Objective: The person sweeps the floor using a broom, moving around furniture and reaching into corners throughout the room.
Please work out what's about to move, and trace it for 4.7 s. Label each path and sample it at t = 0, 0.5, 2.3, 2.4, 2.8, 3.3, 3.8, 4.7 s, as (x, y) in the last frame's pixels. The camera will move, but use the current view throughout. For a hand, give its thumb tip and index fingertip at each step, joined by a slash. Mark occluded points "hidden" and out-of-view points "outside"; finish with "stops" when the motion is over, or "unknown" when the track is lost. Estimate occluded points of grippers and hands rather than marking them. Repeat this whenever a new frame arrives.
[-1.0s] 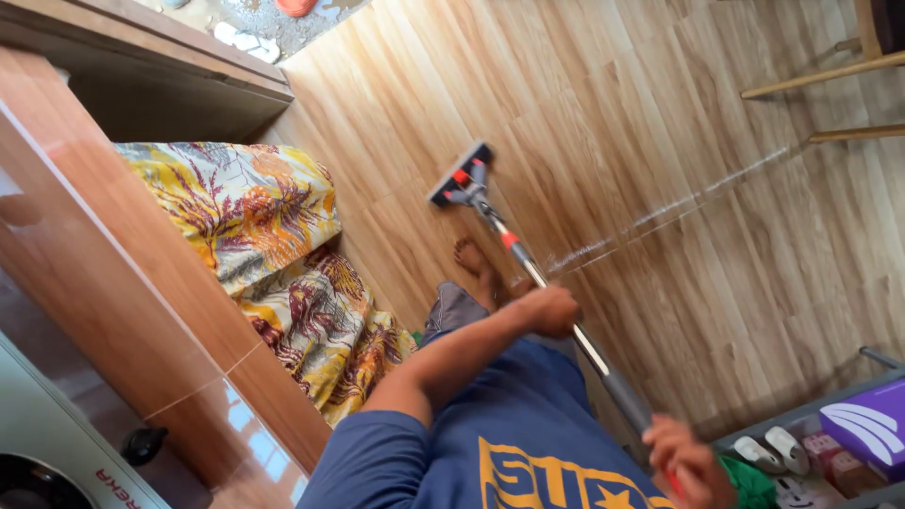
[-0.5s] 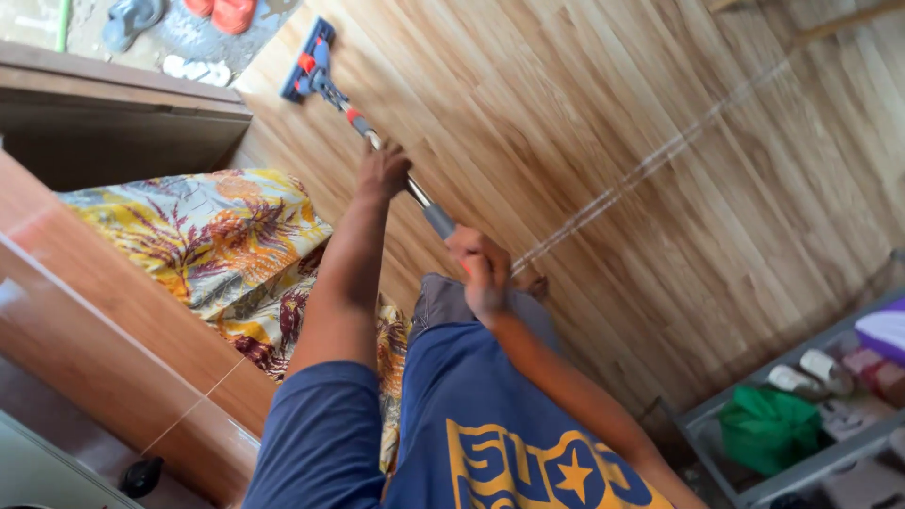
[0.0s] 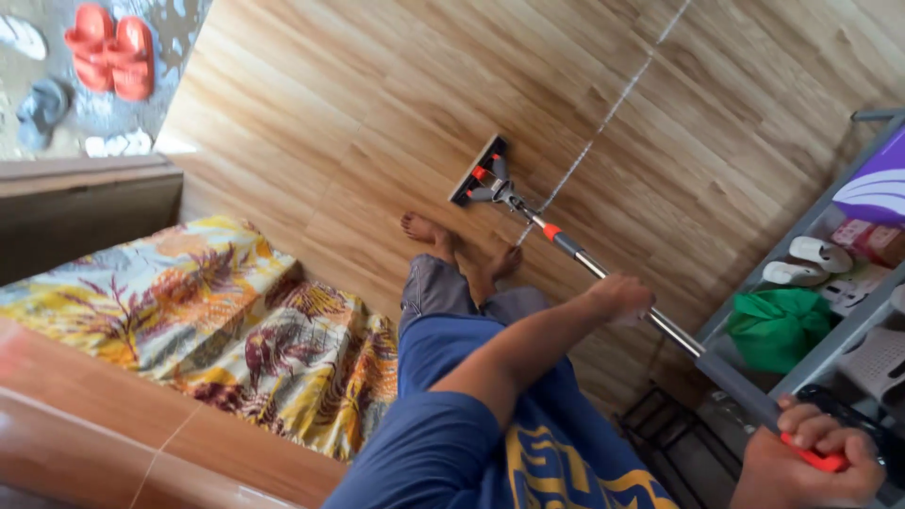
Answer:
long-handled grey and red broom: (622, 294) (372, 114) (554, 212) (588, 251) (648, 359) (838, 189) outside outside
left hand: (631, 313)/(631, 308) (409, 167)/(404, 165) (530, 231)/(529, 226) (557, 273)/(557, 266) (598, 366)/(602, 364) (743, 240)/(757, 233) (796, 249)/(808, 244) outside
right hand: (844, 443)/(807, 451) (480, 205)/(482, 204) (663, 316)/(656, 316) (682, 379)/(686, 381) (655, 504)/(655, 507) (823, 277)/(833, 272) outside outside

